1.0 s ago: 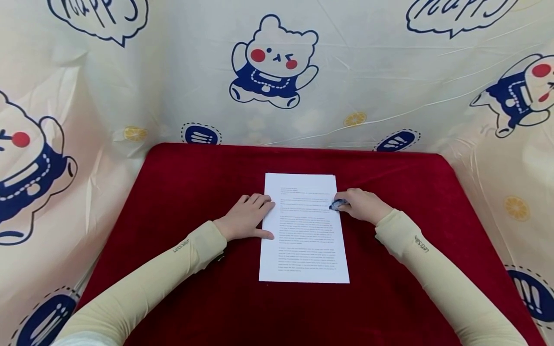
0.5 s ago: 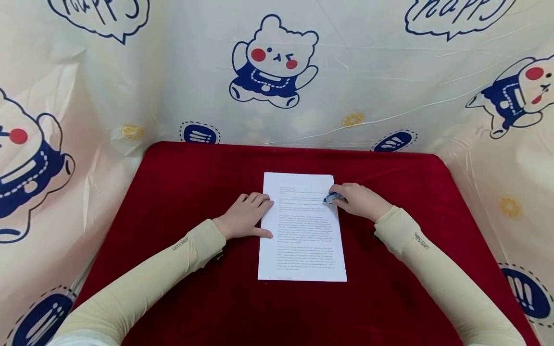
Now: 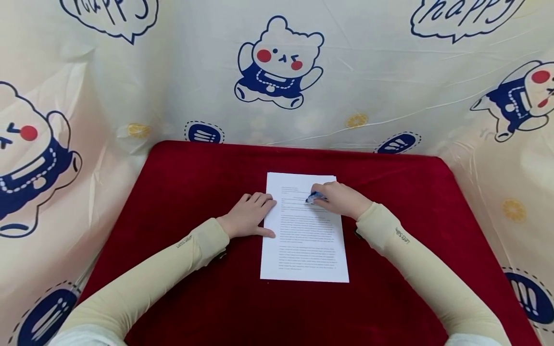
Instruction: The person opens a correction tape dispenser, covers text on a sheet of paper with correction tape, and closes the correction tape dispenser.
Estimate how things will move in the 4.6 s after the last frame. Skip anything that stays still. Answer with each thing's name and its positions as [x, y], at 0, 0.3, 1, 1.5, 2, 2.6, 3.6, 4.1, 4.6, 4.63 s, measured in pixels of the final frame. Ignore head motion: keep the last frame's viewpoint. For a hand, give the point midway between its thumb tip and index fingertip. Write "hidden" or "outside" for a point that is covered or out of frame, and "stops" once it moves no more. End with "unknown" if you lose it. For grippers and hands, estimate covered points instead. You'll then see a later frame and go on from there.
blue correction tape dispenser: [314, 197] [303, 201] [306, 202] [309, 205] [309, 205] [308, 207] [314, 207] [320, 206] [326, 207] [327, 207]
right hand: [305, 201] [293, 206] [296, 208] [298, 209] [298, 210] [300, 211] [305, 210] [310, 210] [316, 211] [317, 211]

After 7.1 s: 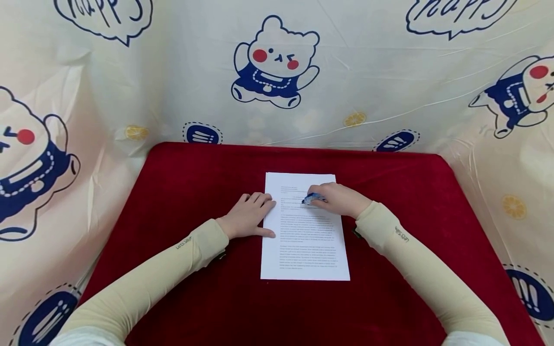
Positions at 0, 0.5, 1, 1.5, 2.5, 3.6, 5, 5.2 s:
blue correction tape dispenser: [312, 198] [293, 204] [287, 206] [286, 207] [293, 208] [288, 211] [308, 211] [310, 211]
right hand: [301, 203] [283, 209] [277, 210] [279, 210] [284, 212] [279, 214] [299, 215] [302, 215]

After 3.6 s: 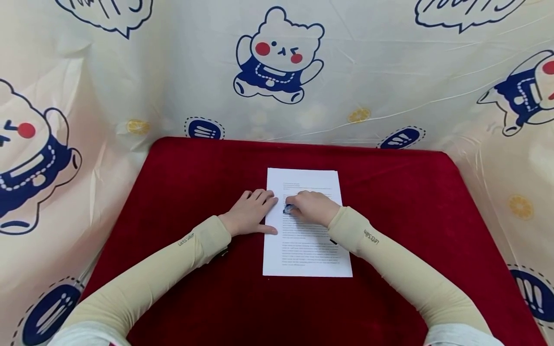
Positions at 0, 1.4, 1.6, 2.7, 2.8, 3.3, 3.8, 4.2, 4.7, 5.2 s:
blue correction tape dispenser: [290, 209] [310, 209] [312, 209] [330, 209] [332, 209] [339, 209] [343, 209] [341, 209] [325, 212] [306, 216]
right hand: [281, 211] [301, 212] [304, 212] [321, 213] [323, 214] [331, 213] [335, 213] [332, 214] [316, 217] [297, 220]

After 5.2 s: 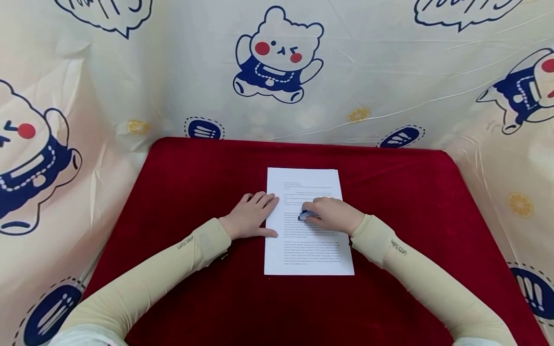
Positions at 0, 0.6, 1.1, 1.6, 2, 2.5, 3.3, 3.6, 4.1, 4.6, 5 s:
blue correction tape dispenser: [306, 215] [297, 215] [297, 215] [300, 214] [303, 215] [310, 214] [321, 213] [326, 213] [338, 213] [331, 213] [328, 213]
right hand: [298, 220] [289, 218] [291, 218] [293, 218] [296, 218] [302, 218] [314, 218] [319, 217] [330, 217] [323, 219] [320, 219]

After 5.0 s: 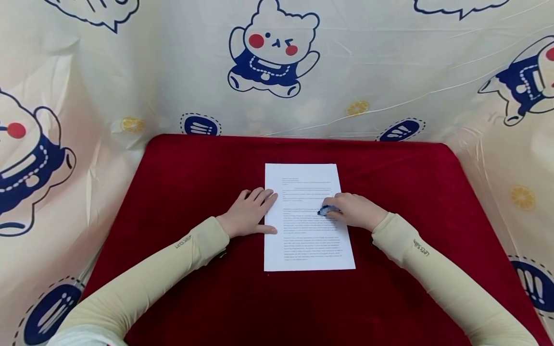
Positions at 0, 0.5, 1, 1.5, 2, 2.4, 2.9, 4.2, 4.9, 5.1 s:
blue correction tape dispenser: [326, 210] [325, 210] [330, 209] [337, 209] [344, 208] [334, 206] [295, 209] [288, 214] stops
right hand: [318, 215] [318, 213] [323, 214] [332, 213] [337, 213] [328, 209] [288, 211] [284, 216] stops

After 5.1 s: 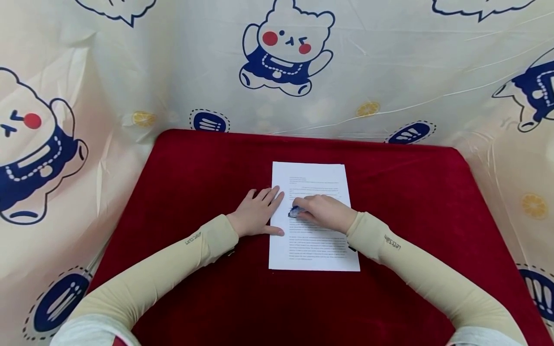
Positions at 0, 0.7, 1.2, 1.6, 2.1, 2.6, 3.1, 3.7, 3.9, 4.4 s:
blue correction tape dispenser: [296, 210] [302, 212] [307, 212] [313, 212] [324, 211] [336, 211] [347, 211] [356, 211] [356, 209] [346, 209]
right hand: [289, 214] [296, 216] [301, 216] [307, 216] [318, 216] [330, 215] [341, 214] [347, 214] [347, 212] [337, 212]

